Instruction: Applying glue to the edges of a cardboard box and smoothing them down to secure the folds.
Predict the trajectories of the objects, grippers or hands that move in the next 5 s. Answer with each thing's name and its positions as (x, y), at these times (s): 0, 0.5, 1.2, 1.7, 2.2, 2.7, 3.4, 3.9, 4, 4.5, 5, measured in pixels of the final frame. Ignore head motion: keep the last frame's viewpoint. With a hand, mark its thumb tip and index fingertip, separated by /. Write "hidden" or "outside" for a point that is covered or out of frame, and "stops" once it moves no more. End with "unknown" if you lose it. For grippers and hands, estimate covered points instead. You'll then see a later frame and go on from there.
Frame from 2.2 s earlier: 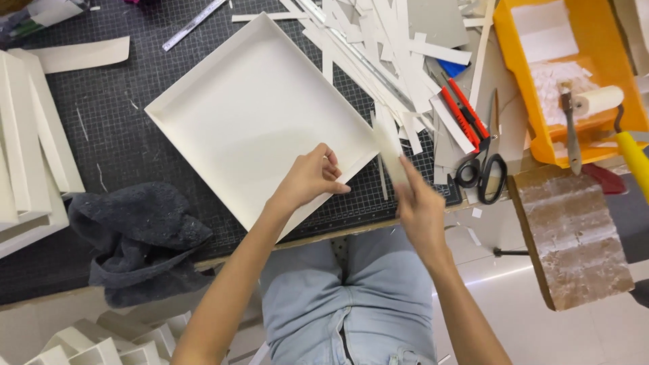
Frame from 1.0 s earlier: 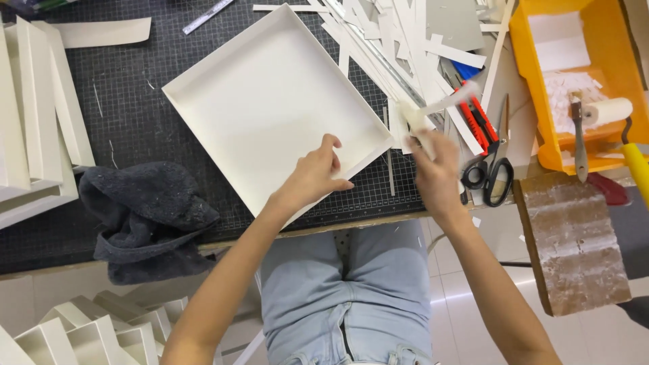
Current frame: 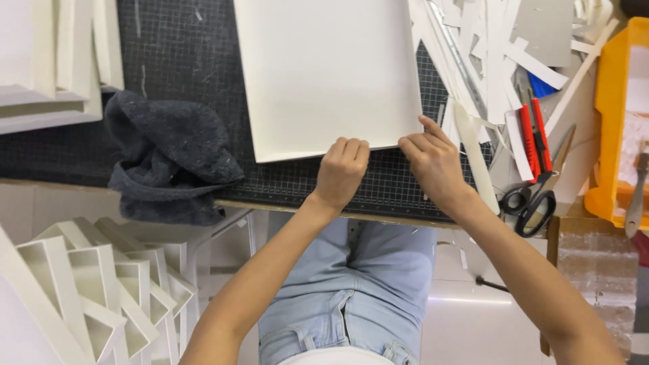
white shallow cardboard box: (331, 63) (330, 59) (328, 60) (334, 84) (332, 84) (331, 80) (329, 83) (330, 83) (331, 84) (331, 83) (309, 78)
cream bone folder: (476, 157) (476, 157) (474, 151) (435, 119) (342, 179) (464, 89) (449, 137) (363, 196) (323, 220) (333, 214) (374, 211)
left hand: (359, 148)/(361, 150) (295, 155)/(296, 158) (272, 163)/(267, 165) (338, 225)/(345, 168) (341, 215)/(343, 164) (339, 222)/(345, 168) (274, 125)/(247, 86) (273, 119)/(246, 85) (277, 118)/(248, 85) (278, 120)/(249, 84) (247, 120)/(231, 74)
right hand: (407, 139)/(403, 145) (413, 144)/(405, 147) (468, 166)/(488, 151) (432, 153)/(443, 125) (339, 210)/(346, 181) (470, 119)/(476, 88) (458, 134)/(462, 119) (370, 219)/(361, 200) (355, 254)/(333, 230) (362, 209)/(338, 209) (385, 226)/(378, 201)

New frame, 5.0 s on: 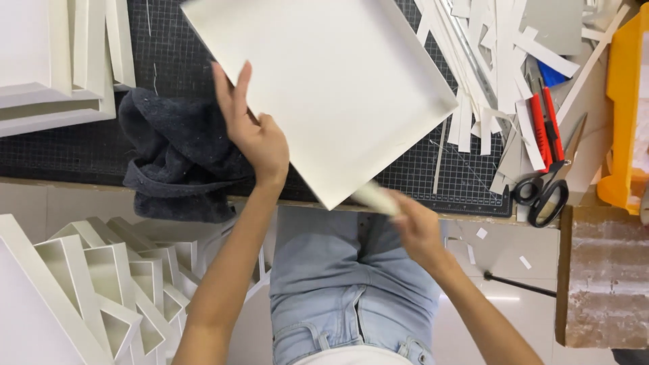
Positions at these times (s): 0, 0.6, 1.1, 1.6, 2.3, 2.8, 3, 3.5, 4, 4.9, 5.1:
white shallow cardboard box: (319, 71) (418, 89) (384, 20) (313, 6) (331, 33) (356, 11) (375, 10) outside outside outside outside
cream bone folder: (385, 203) (450, 190) (411, 227) (397, 172) (413, 99) (403, 128) (436, 128) (439, 131) hidden hidden hidden
left hand: (259, 115)/(245, 68) (292, 127)/(290, 109) (308, 43)/(300, 41) (268, 79)/(246, 63) (262, 113)/(257, 96) (283, 101)/(266, 89) (291, 80)/(270, 68) (279, 82)/(261, 63) (281, 89)/(265, 68) (277, 94)/(258, 77) (276, 96)/(250, 77)
right hand: (398, 217)/(389, 193) (445, 192)/(433, 165) (414, 219)/(398, 195) (381, 164)/(376, 146) (399, 83)/(391, 69) (370, 113)/(361, 98) (400, 88)/(396, 77) (396, 86)/(396, 84) (413, 74)/(414, 75) (412, 49)/(408, 51) (409, 51)/(406, 50)

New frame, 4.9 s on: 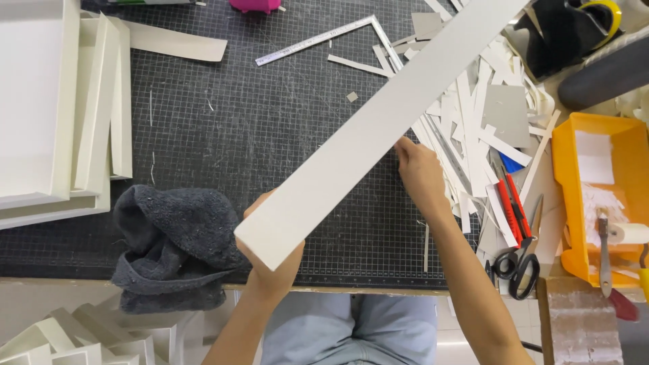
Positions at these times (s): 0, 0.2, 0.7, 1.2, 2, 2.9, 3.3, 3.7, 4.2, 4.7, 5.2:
white shallow cardboard box: (383, 120) (380, 116) (354, 124) (338, 126) (314, 149) (288, 171) (285, 163) (299, 155) (315, 145) stops
cream bone folder: hidden hidden (393, 194) (366, 227) (350, 243) (353, 256) (344, 253) (356, 247) (410, 170) (409, 188) (394, 202)
left hand: (285, 203)/(267, 189) (281, 201)/(258, 187) (273, 218)/(271, 202) (276, 202)/(241, 197) (272, 203)/(251, 195) (277, 207)/(226, 209) (276, 206)/(233, 204) (284, 199)/(228, 199) (286, 203)/(225, 205) (289, 201)/(229, 201) (288, 196)/(229, 196)
right hand: (399, 149)/(395, 148) (397, 151)/(393, 147) (377, 182)/(371, 168) (340, 218)/(332, 208) (329, 236)/(321, 229) (328, 253)/(320, 242) (321, 249)/(311, 235) (336, 235)/(327, 216) (392, 149)/(391, 140) (389, 167)/(383, 159) (369, 181)/(364, 168)

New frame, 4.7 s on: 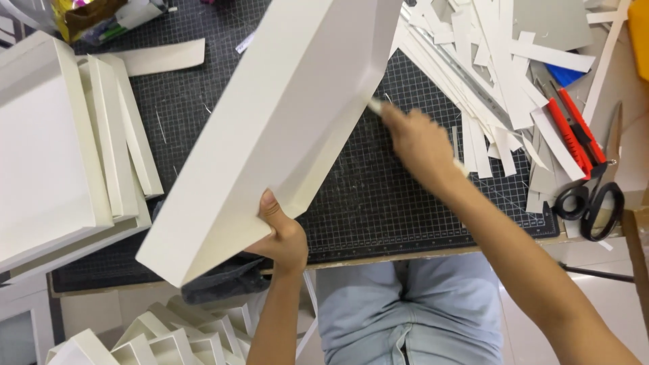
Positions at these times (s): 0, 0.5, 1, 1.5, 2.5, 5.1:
white shallow cardboard box: (279, 117) (280, 121) (273, 136) (275, 135) (275, 121) hidden
white shallow cardboard box with paper flaps: (36, 152) (36, 152) (36, 152) (36, 152) (36, 152) outside
cream bone folder: (416, 136) (400, 156) (384, 186) (362, 226) (367, 210) hidden
left hand: (270, 186)/(205, 202) (268, 182)/(205, 198) (271, 183)/(213, 199) (274, 183)/(220, 199) (270, 182)/(213, 194) (39, 261)/(34, 251)
right hand: (386, 118)/(381, 110) (365, 140)/(359, 128) (358, 179)/(341, 160) (342, 224)/(324, 206) (343, 201)/(330, 188) unknown

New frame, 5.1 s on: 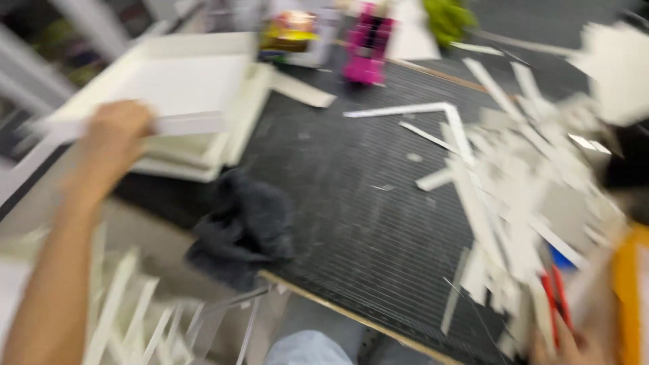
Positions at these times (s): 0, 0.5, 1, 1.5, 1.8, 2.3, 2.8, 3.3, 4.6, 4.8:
white shallow cardboard box with paper flaps: (162, 86) (406, 184) (415, 244) (404, 233) (408, 234) (379, 232) (358, 233) (372, 227) (373, 236) (363, 237)
wooden-handled glue brush: hidden outside outside outside outside outside outside (492, 357) outside outside
left hand: (147, 141)/(154, 133) (378, 243)/(398, 245) (413, 334)/(452, 327) (426, 314)/(474, 311) (457, 333)/(484, 324) (359, 339)/(354, 304) (358, 342)/(354, 299) (359, 343)/(354, 301) (361, 340)/(357, 297) (357, 339)/(356, 294)

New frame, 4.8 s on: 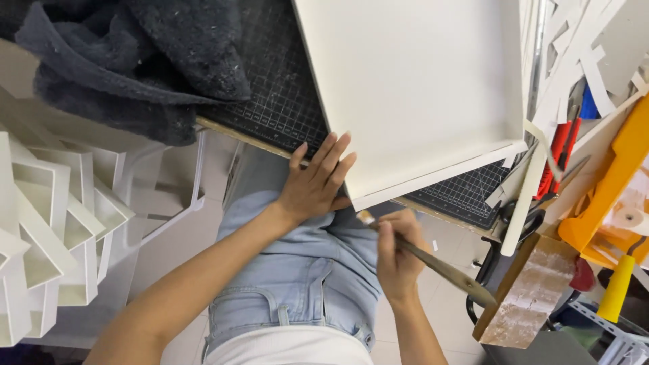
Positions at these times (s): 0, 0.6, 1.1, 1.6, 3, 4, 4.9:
white shallow cardboard box with paper flaps: (416, 76) (416, 77) (414, 77) (412, 77) (377, 43) (385, 13) (402, 6)
cream bone folder: (525, 195) (525, 195) (525, 195) (525, 195) (525, 195) (539, 166) (333, 184)
wooden-handled glue brush: (426, 259) (393, 256) (479, 232) (401, 258) (557, 192) (631, 242) (631, 242)
left hand: (355, 207)/(357, 154) (355, 206)/(358, 152) (356, 204)/(357, 151) (358, 204)/(356, 152) (331, 202)/(317, 155) (422, 146)/(442, 127) (488, 53)/(456, 104)
right hand: (381, 217)/(378, 227) (368, 217)/(366, 221) (446, 194)/(437, 198) (384, 209)/(382, 214) (537, 163)/(521, 169) (528, 195)/(556, 178) (351, 204)/(350, 182)

